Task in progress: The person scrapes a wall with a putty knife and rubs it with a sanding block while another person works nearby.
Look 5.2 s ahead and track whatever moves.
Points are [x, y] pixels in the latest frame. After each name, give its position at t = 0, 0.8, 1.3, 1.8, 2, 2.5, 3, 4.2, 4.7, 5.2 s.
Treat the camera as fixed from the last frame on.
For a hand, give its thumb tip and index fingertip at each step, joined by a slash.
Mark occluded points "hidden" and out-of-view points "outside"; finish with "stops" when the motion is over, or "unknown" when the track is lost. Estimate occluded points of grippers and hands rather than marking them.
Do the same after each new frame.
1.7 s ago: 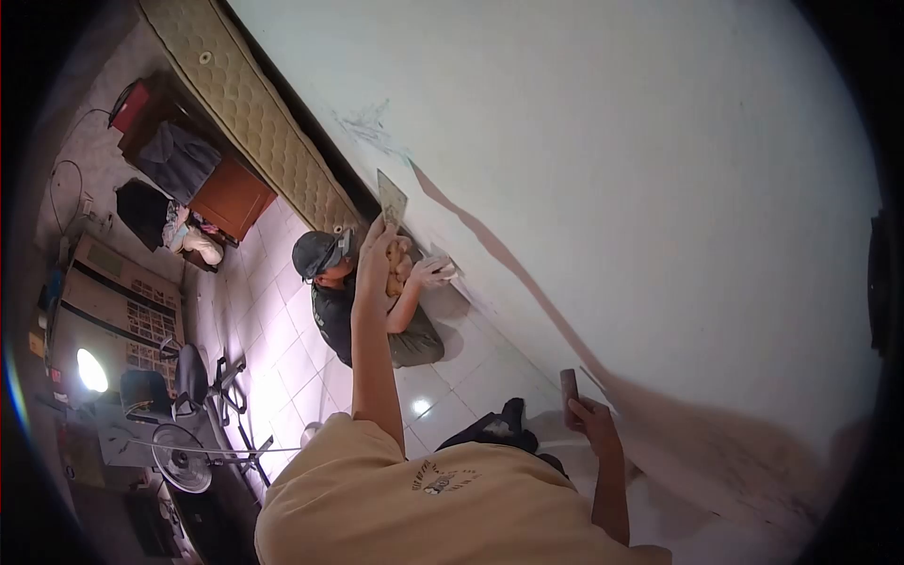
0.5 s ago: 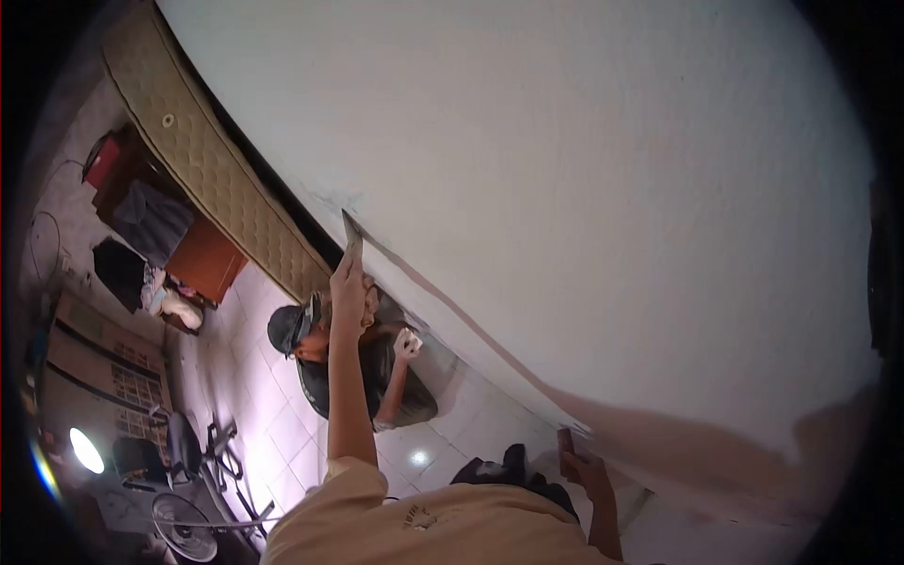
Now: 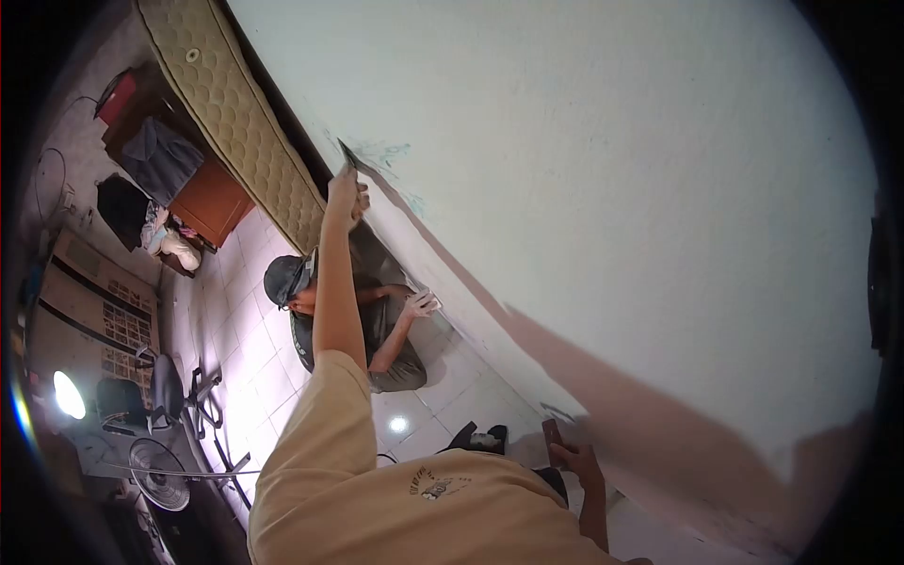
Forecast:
metal putty knife with orange handle: [352, 164] [360, 179] [359, 176] [357, 172] [355, 169] [390, 220] [367, 181] [378, 274] [409, 434] [392, 457]
brown sanding block: [554, 441] [570, 449] [559, 460] [549, 472] [556, 474] [568, 489] [569, 488] [555, 464] [314, 231] [358, 173]

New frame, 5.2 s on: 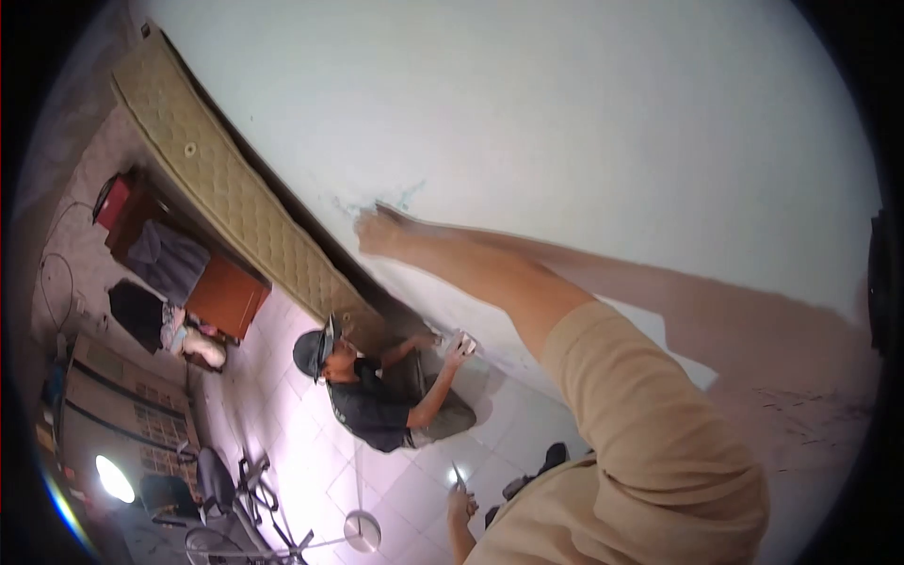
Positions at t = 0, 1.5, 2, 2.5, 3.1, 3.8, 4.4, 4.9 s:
metal putty knife with orange handle: [460, 484] [533, 368] [591, 416] [592, 416] [629, 403] [693, 467] [821, 488] hidden
brown sanding block: [369, 215] [452, 376] [410, 257] [390, 227] [365, 190] [563, 415] [704, 543] [628, 552]
left hand: [463, 484]/[458, 480] [439, 367]/[436, 347] [397, 244]/[408, 251] [385, 216]/[362, 216] [359, 181]/[359, 181] [568, 403]/[552, 394] [712, 548]/[715, 529] [633, 562]/[638, 541]
right hand: [378, 240]/[377, 241] [557, 403]/[556, 398] [597, 436]/[600, 443] [600, 436]/[604, 446] [634, 416]/[640, 425] [710, 468]/[717, 458] unknown

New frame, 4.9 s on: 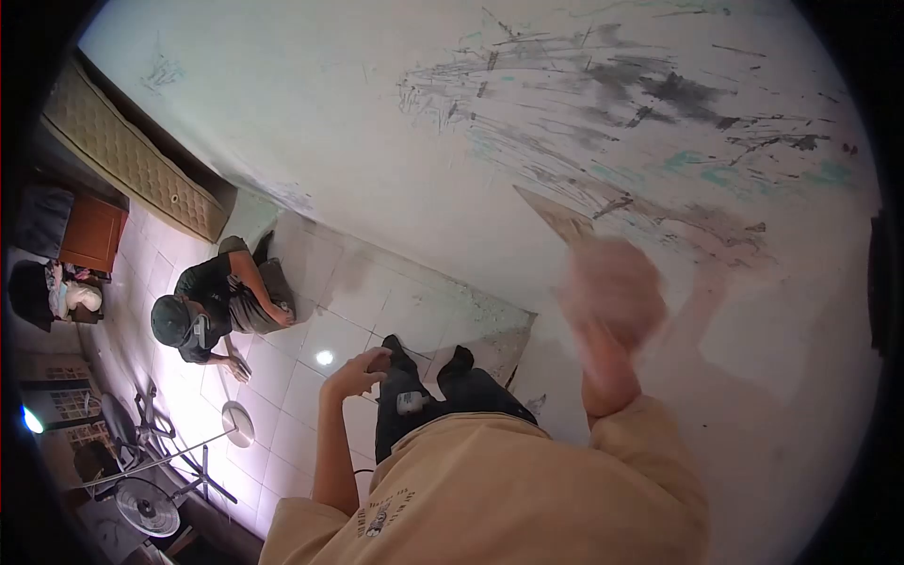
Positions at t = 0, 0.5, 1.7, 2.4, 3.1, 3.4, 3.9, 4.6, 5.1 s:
metal putty knife with orange handle: [573, 232] [539, 213] [527, 258] [680, 243] [686, 256] [701, 314] [634, 239] [506, 323] [490, 299]
brown sanding block: [377, 363] [397, 358] [367, 370] [384, 370] [386, 361] [385, 373] [353, 402] [361, 362] [354, 409]
left hand: [386, 377]/[391, 352] [405, 369]/[410, 342] [376, 382]/[374, 357] [387, 379]/[389, 356] [386, 371]/[388, 350] [387, 380]/[390, 361] [356, 411]/[356, 393] [363, 372]/[361, 348] [357, 420]/[355, 407]
right hand: [586, 305]/[589, 294] [497, 251]/[517, 258] [505, 250]/[522, 272] [666, 249]/[650, 278] [665, 305]/[672, 293] [699, 359]/[701, 345] [640, 238]/[628, 253] [492, 320]/[512, 332] [473, 302]/[498, 306]

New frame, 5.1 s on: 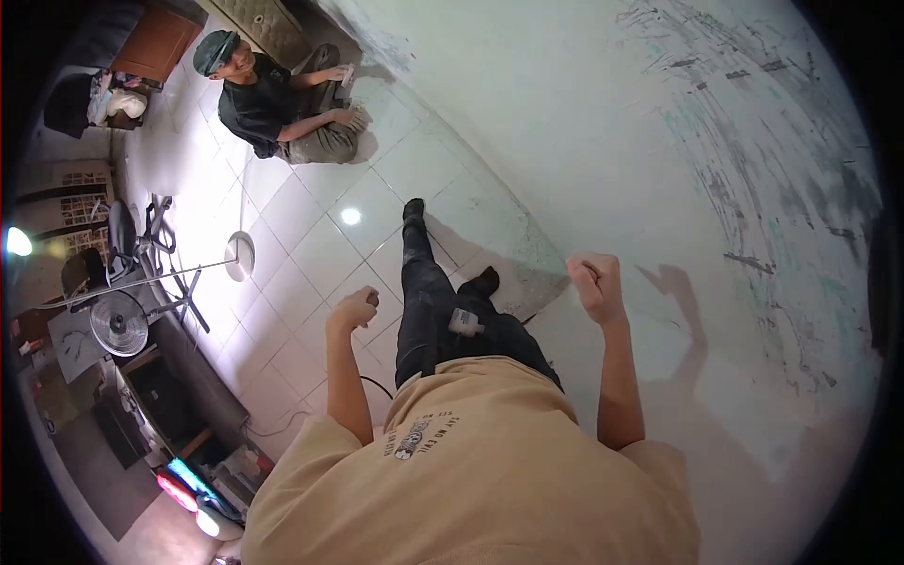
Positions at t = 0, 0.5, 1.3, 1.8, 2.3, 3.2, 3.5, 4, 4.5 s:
metal putty knife with orange handle: [589, 268] [764, 353] [748, 311] [772, 326] [773, 312] [722, 126] [713, 24] outside [547, 73]
brown sanding block: [371, 299] [394, 250] [484, 242] [509, 271] [504, 291] [439, 217] [384, 74] [402, 16] outside
left hand: [370, 313]/[372, 296] [396, 263]/[399, 239] [485, 260]/[510, 227] [515, 284]/[542, 246] [513, 306]/[535, 268] [438, 232]/[466, 203] [378, 88]/[409, 66] [397, 25]/[430, 19] outside
right hand: [571, 262]/[592, 279] [764, 473]/[745, 440] [699, 368]/[692, 343] [723, 388]/[718, 370] [731, 362]/[734, 356] [690, 244]/[701, 240] [778, 130]/[724, 153] outside/[664, 72] [542, 69]/[543, 94]

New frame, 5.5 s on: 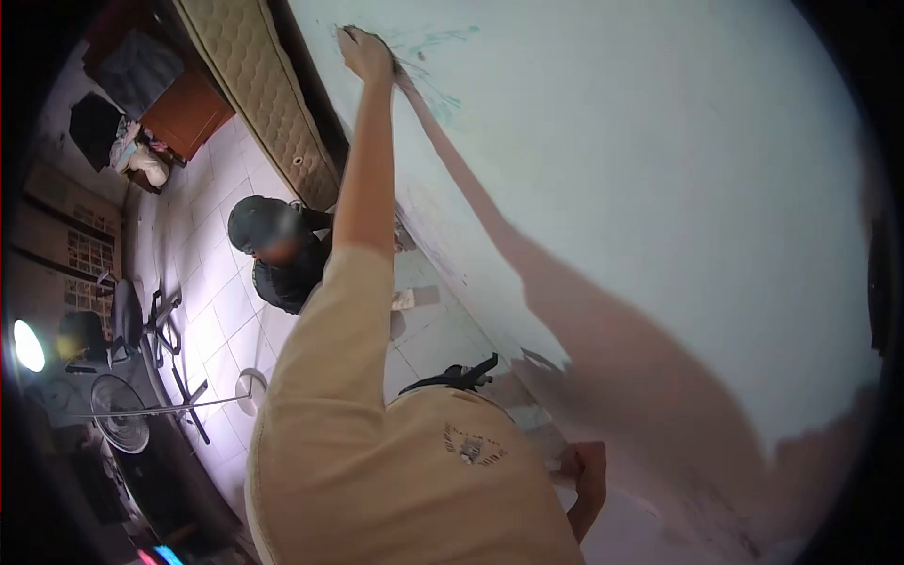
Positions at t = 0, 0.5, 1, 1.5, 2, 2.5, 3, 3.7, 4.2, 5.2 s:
metal putty knife with orange handle: [561, 465] [563, 495] [588, 537] outside outside outside outside outside outside outside
brown sanding block: [364, 40] [422, 245] [465, 386] [485, 505] [425, 520] [452, 514] [433, 531] [456, 505] [461, 506] [472, 509]
left hand: [353, 30]/[353, 28] [435, 344]/[427, 334] [478, 388]/[471, 379] [491, 497]/[490, 502] [433, 511]/[432, 514] [463, 508]/[459, 507] [438, 529]/[437, 530] [465, 500]/[462, 502] [454, 519]/[453, 520] [477, 518]/[473, 504]
right hand: [576, 445]/[579, 468] [591, 462]/[580, 486] [603, 525]/[602, 538] outside outside outside outside outside outside unknown

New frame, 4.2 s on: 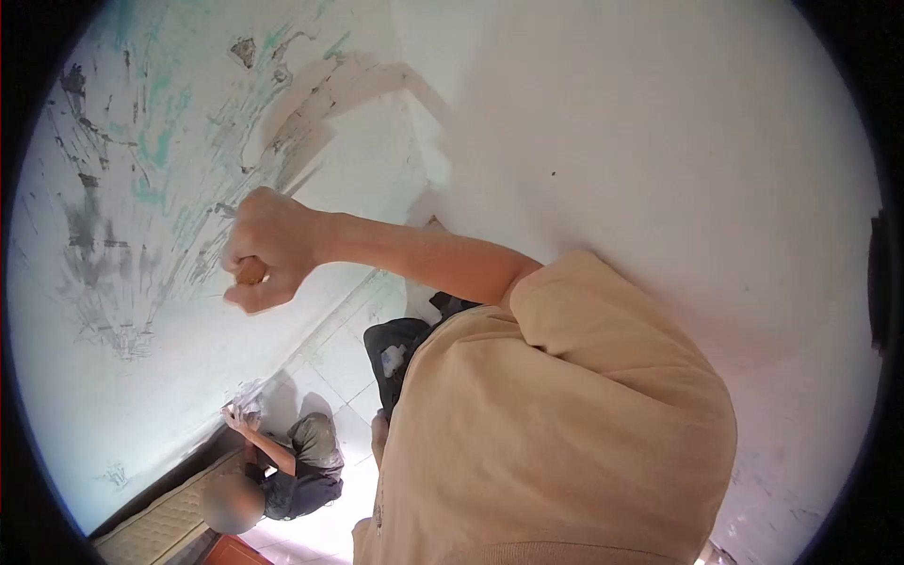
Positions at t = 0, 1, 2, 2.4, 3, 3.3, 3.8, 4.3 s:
metal putty knife with orange handle: [268, 219] [213, 270] [276, 262] [275, 259] [267, 294] [224, 242] [194, 237] [213, 232]
brown sanding block: [363, 410] [342, 411] [277, 361] [296, 366] [289, 364] [302, 363] [309, 366] [319, 364]
left hand: [386, 413]/[388, 413] [348, 409]/[344, 407] [296, 364]/[266, 335] [314, 371]/[288, 345] [303, 369]/[277, 339] [317, 366]/[290, 336] [324, 373]/[298, 342] [330, 373]/[309, 339]
right hand: [244, 306]/[278, 273] [218, 290]/[275, 263] [260, 331]/[281, 282] [253, 285]/[289, 270] [255, 320]/[275, 295] [283, 332]/[307, 286] [223, 304]/[266, 255] [235, 276]/[277, 251]

